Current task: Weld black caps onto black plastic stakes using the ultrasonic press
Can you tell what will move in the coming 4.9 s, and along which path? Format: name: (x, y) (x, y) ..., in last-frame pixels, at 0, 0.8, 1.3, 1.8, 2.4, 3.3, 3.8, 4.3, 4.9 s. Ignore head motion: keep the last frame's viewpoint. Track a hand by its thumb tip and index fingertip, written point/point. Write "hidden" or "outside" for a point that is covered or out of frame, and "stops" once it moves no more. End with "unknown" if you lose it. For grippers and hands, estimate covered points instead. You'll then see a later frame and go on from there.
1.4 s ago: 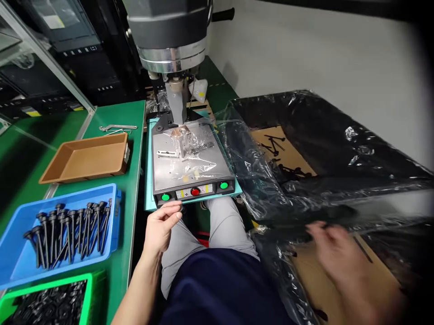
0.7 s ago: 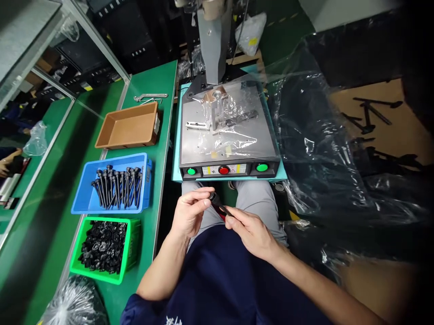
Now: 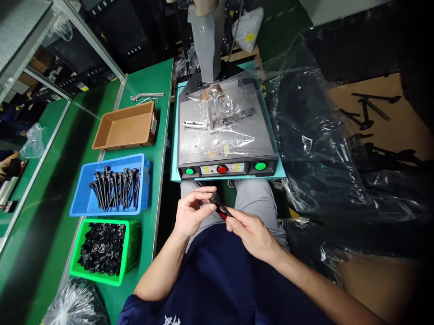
black plastic stake: (223, 210) (233, 207) (220, 190) (243, 196) (230, 190) (211, 96) (205, 100) (209, 101) (209, 101)
small black cap: (214, 198) (231, 204) (219, 188) (246, 182) (225, 168) hidden hidden hidden hidden
clear plastic film sheet: (227, 120) (227, 120) (227, 120) (227, 120) (223, 113) (217, 103) (216, 104) (216, 111) (218, 115)
left hand: (216, 208)/(211, 197) (231, 214)/(223, 198) (224, 194)/(217, 184) (211, 160)/(204, 152) (198, 122)/(194, 129) (187, 105)/(187, 112) (187, 108)/(187, 114) (185, 119)/(184, 126) (184, 125)/(183, 131)
right hand: (229, 217)/(219, 212) (228, 204)/(223, 202) (224, 197)/(225, 179) (244, 187)/(241, 178) (226, 169)/(222, 165) (208, 95)/(208, 90) (208, 92)/(211, 96) (221, 117)/(224, 107) (230, 126)/(232, 112)

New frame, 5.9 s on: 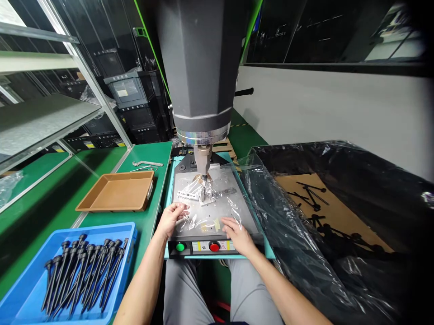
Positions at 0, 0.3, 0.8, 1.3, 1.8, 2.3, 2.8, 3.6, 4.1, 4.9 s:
black plastic stake: (205, 183) (205, 183) (205, 183) (205, 183) (205, 183) (205, 183) (205, 183) (205, 183) (204, 182) (205, 213)
left hand: (184, 205)/(185, 207) (169, 224)/(167, 222) (179, 251)/(170, 242) (179, 247)/(170, 242) (179, 245)/(170, 243) (176, 247)/(169, 241) (188, 214)/(180, 205) (178, 226)/(175, 228) (176, 215)/(177, 216) (177, 206)/(175, 208)
right hand: (225, 226)/(219, 222) (244, 256)/(239, 252) (250, 251)/(263, 243) (251, 248)/(264, 243) (251, 246)/(264, 243) (253, 248)/(262, 243) (254, 242)/(258, 230) (240, 261)/(237, 239) (205, 188)/(207, 177) (213, 202)/(212, 199)

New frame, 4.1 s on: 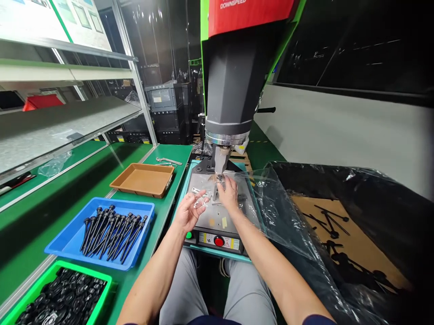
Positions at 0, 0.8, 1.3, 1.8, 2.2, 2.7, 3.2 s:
black plastic stake: (220, 180) (217, 205) (225, 283) (218, 291) (210, 287) (211, 277) (204, 270)
small black cap: hidden hidden (221, 255) (212, 263) (205, 262) (210, 275) (204, 268)
left hand: (196, 195)/(195, 198) (196, 190)/(194, 193) (205, 244)/(203, 238) (210, 266)/(207, 262) (202, 265)/(202, 258) (208, 284)/(208, 266) (208, 281)/(208, 264)
right hand: (220, 185)/(223, 177) (226, 196)/(225, 195) (225, 257)/(223, 254) (215, 270)/(217, 270) (210, 280)/(207, 285) (208, 281)/(208, 274) (204, 279)/(204, 275)

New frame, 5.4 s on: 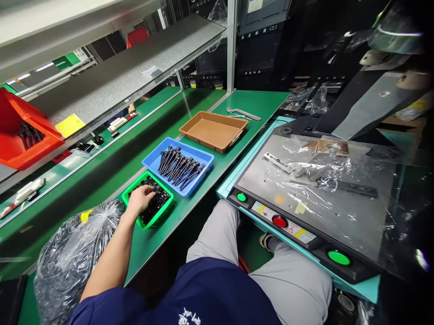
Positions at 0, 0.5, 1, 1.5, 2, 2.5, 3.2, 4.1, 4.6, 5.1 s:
black plastic stake: hidden hidden (322, 285) (255, 243) (266, 248) (285, 271) (284, 250) (351, 151) (339, 145) (330, 148)
small black cap: hidden (199, 190) (239, 211) (256, 230) (266, 237) (284, 238) (291, 224) hidden hidden hidden
clear plastic film sheet: (325, 173) (325, 173) (325, 173) (325, 173) (325, 173) (325, 173) (316, 169) (322, 168) (314, 166) (315, 168)
left hand: (156, 193)/(155, 190) (196, 192)/(198, 184) (236, 215)/(236, 206) (251, 233)/(255, 226) (260, 243)/(272, 237) (281, 243)/(292, 238) (284, 169)/(274, 170) (293, 163)/(288, 165) (290, 161)/(285, 163) (289, 162)/(283, 164)

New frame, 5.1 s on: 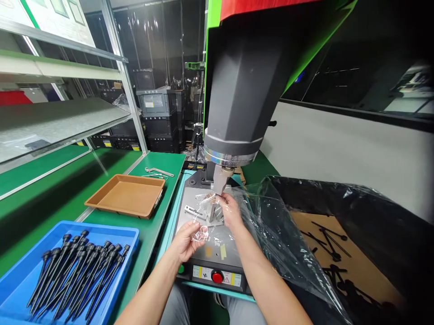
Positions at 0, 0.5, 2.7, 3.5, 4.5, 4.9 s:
black plastic stake: (217, 200) (216, 204) (216, 204) (216, 204) (216, 201) (215, 224)
left hand: (201, 223)/(198, 225) (201, 224)/(198, 226) (178, 268)/(171, 255) (204, 226)/(201, 223) (201, 218)/(199, 219) (199, 214)/(198, 216)
right hand: (217, 196)/(217, 193) (228, 214)/(229, 205) (262, 286)/(269, 278) (272, 301)/(270, 289) (216, 196)/(215, 194) (225, 213)/(224, 208)

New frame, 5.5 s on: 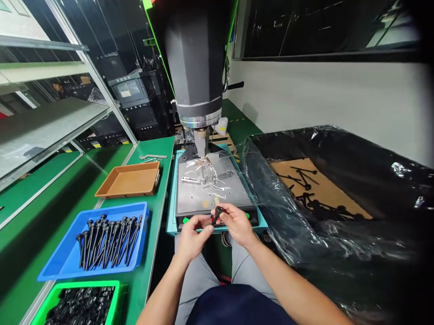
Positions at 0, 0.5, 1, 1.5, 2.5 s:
black plastic stake: (217, 215) (215, 225) (212, 221) (218, 231) (201, 229)
small black cap: (219, 209) (215, 224) (213, 216) (214, 215) (199, 219)
left hand: (210, 223)/(209, 219) (216, 228)/(217, 226) (220, 233)/(219, 233) (224, 237)/(225, 239) (206, 240)/(204, 241)
right hand: (220, 214)/(216, 207) (213, 231)/(211, 219) (216, 222)/(211, 222) (215, 223)/(213, 224) (201, 229)/(205, 222)

